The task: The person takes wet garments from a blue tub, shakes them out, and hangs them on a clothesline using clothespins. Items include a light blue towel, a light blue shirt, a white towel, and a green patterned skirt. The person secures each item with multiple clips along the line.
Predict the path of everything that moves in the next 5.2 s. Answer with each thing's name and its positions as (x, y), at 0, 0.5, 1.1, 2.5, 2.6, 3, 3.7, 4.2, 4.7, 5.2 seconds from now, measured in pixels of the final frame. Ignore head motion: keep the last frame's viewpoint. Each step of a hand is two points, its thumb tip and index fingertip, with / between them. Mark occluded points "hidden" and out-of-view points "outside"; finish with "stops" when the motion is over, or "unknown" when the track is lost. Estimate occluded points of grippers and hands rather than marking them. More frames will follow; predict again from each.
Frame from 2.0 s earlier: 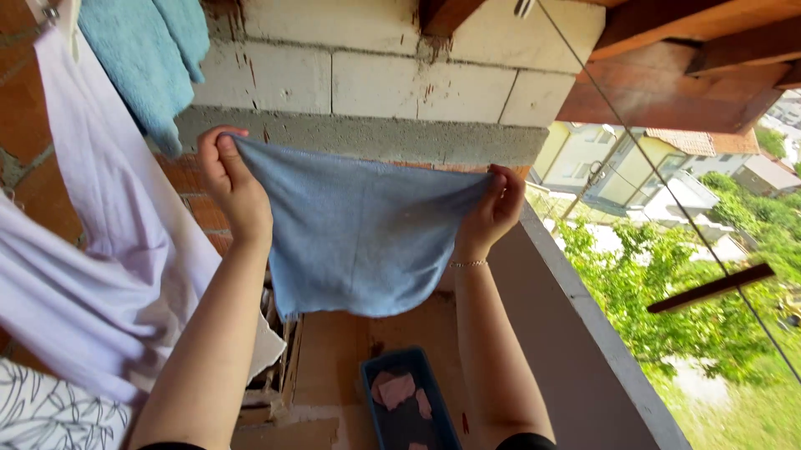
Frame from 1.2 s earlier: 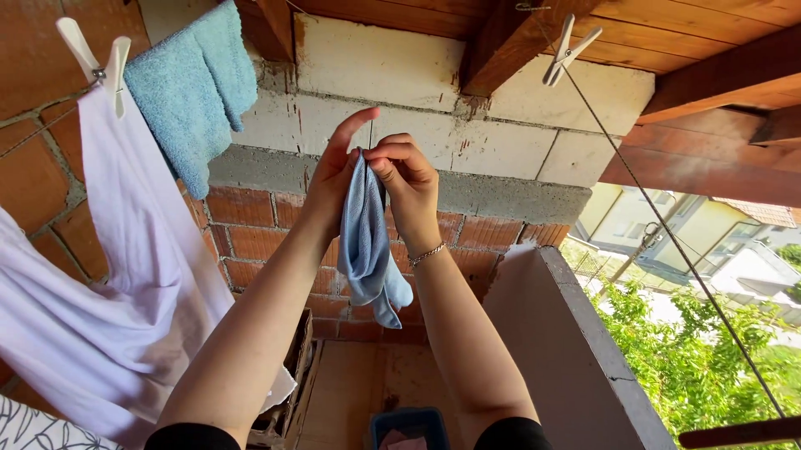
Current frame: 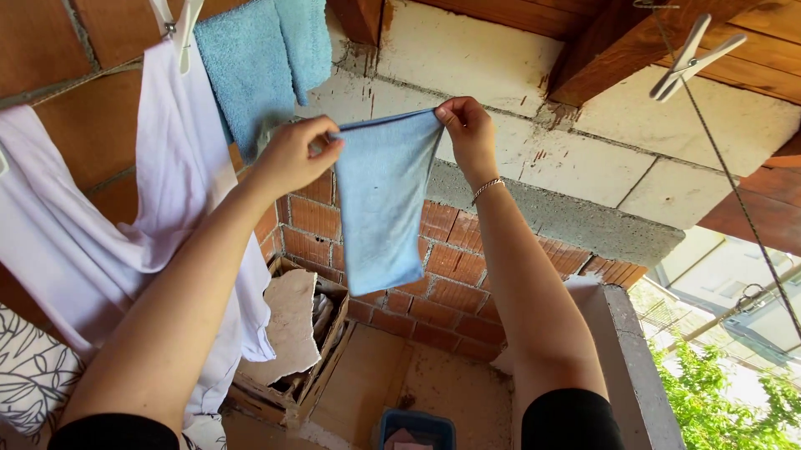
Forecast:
light blue cloth: (384, 200) (378, 199) (375, 184) (358, 59) (361, 39) (342, 6) (330, 41) (330, 31) (347, 43) (341, 26)
left hand: (339, 146)/(342, 144) (335, 153)/(347, 150) (342, 138)/(335, 121) (328, 17)/outside outside outside outside (310, 3)/outside (289, 9)/(299, 11) outside
right hand: (438, 106)/(441, 109) (429, 108)/(431, 109) (418, 108)/(418, 92) (389, 17)/outside outside outside outside outside outside outside

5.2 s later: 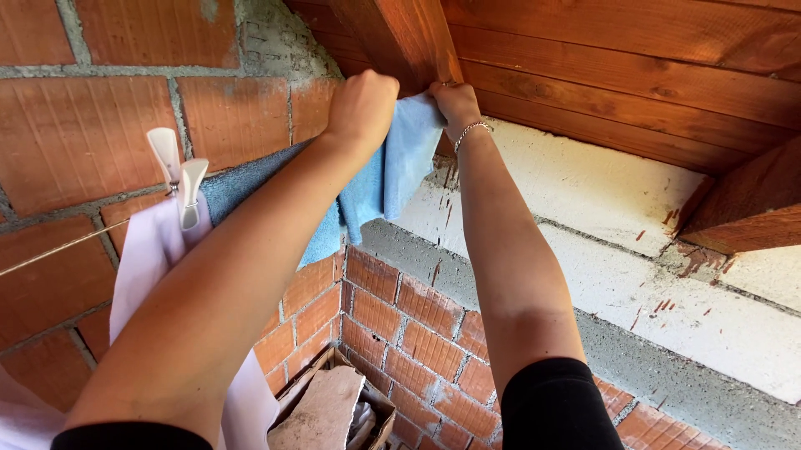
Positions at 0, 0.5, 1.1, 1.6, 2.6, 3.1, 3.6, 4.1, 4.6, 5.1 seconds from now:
light blue cloth: (409, 148) (413, 146) (408, 160) (419, 153) (405, 149) (377, 158) (231, 218) stops
left hand: (368, 102)/(380, 107) (393, 114)/(369, 117) (379, 118)/(393, 108) (352, 106)/(369, 112) (390, 128)/(397, 107) (402, 159)/(404, 122) (408, 198)/(423, 165) (426, 256)/(438, 227) (403, 389)/(428, 348) outside/(398, 446)
right hand: (430, 89)/(432, 93) (430, 89)/(437, 88) (433, 91)/(440, 89) (431, 86)/(437, 92) (440, 100)/(439, 88) (446, 131)/(441, 90) (483, 196)/(473, 144) (499, 267)/(488, 216) (472, 386)/(453, 332) outside

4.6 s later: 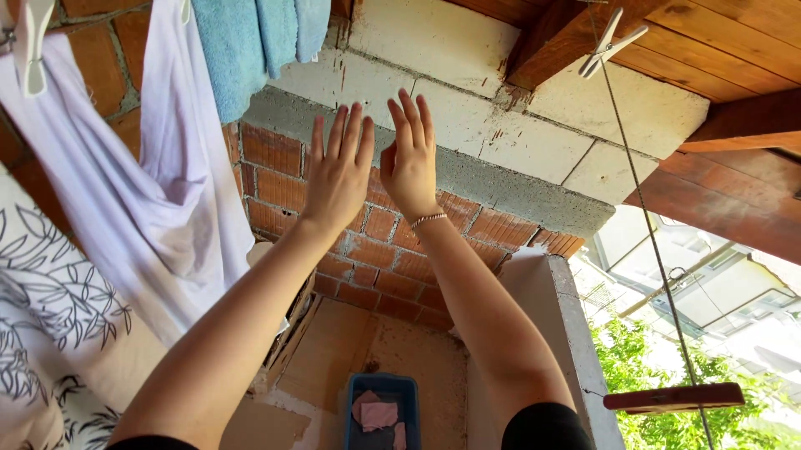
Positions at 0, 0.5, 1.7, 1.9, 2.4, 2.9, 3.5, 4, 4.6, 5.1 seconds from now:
pale lilac thin cloth: (379, 415) (379, 415) (379, 415) (379, 415) (382, 412) (383, 415) (390, 417) (395, 414) (378, 404) (357, 396)
left hand: (356, 158)/(371, 121) (364, 232)/(358, 192) (379, 387)/(389, 378) (372, 397)/(382, 387) (365, 397)/(374, 388) (368, 400)/(375, 394) (390, 419)/(386, 422) (380, 398)/(379, 404) (370, 379)/(371, 380) (352, 371)/(352, 375)
right hand: (400, 143)/(389, 100) (392, 224)/(399, 192) (398, 387)/(398, 374) (390, 402)/(389, 393) (366, 431)/(372, 420) (371, 419)/(373, 420) (396, 413)/(395, 415) (420, 421)/(420, 420) (407, 422)/(407, 421) (369, 437)/(379, 433)

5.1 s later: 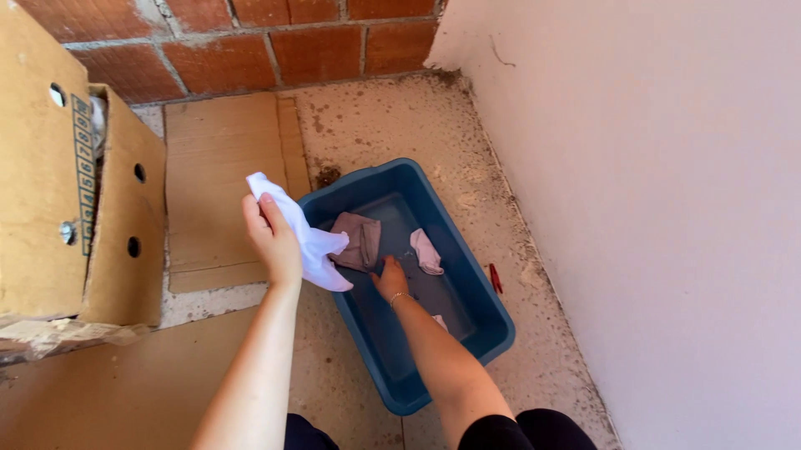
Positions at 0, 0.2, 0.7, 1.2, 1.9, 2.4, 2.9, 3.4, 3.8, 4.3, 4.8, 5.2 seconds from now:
pale lilac thin cloth: (307, 240) (302, 238) (312, 239) (313, 221) hidden hidden hidden hidden hidden hidden hidden hidden
lavender terry washcloth: (357, 240) (351, 239) (387, 232) (428, 194) hidden hidden hidden hidden hidden hidden hidden hidden
left hand: (262, 198)/(271, 205) (267, 197)/(275, 203) (278, 198)/(287, 201) (308, 187)/(318, 186) unknown
right hand: (372, 274)/(384, 261) (359, 269)/(379, 262) (405, 232)/(403, 232) (425, 184)/(421, 187) unknown

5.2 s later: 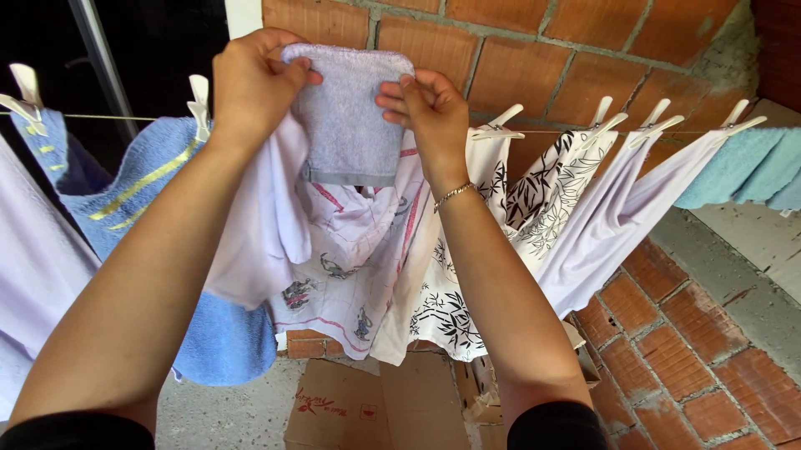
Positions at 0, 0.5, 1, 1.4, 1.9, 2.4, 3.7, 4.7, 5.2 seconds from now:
pale lilac thin cloth: (260, 222) (285, 224) (267, 248) (295, 258) (247, 293) (261, 276) (276, 250) (286, 254) (276, 233)
lavender terry washcloth: (350, 115) (342, 146) (342, 129) (339, 138) (339, 138) (352, 148) (348, 145) (332, 142) (332, 142)
left hand: (306, 61)/(309, 42) (321, 130)/(322, 123) (337, 166)/(351, 169) (338, 195)/(354, 186) (287, 203)/(313, 194) (313, 176)/(331, 132) (322, 146)/(325, 111) (324, 178)/(330, 119) (258, 218)/(248, 205)
right hand: (404, 78)/(402, 81) (355, 149)/(350, 120) (357, 145)/(348, 113) (363, 159)/(344, 163) (395, 198)/(385, 193) (396, 175)/(393, 148) (371, 134)/(374, 115) (367, 153)/(354, 125) (322, 153)/(323, 146)

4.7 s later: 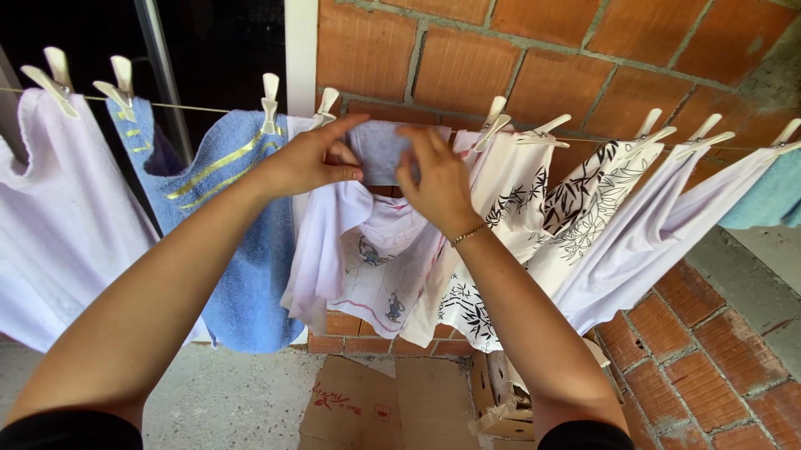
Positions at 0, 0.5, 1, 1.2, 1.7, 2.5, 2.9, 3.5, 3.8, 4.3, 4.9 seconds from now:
pale lilac thin cloth: (323, 247) (316, 228) (304, 217) (304, 205) (273, 197) (126, 321) (104, 287) (26, 302) (4, 317) outside outside
left hand: (364, 179)/(372, 125) (300, 212)/(292, 200) (192, 187)/(186, 176) (165, 175)/(166, 170) (92, 92)/(95, 97) (117, 267)/(112, 234) outside outside outside outside outside
right hand: (405, 158)/(396, 131) (365, 155)/(365, 150) (432, 129)/(437, 126) (446, 140)/(452, 137) (416, 187)/(428, 188) (125, 222)/(128, 222) (107, 175)/(110, 183) (52, 189)/(61, 200) (15, 200)/(39, 216) outside outside/(1, 219)

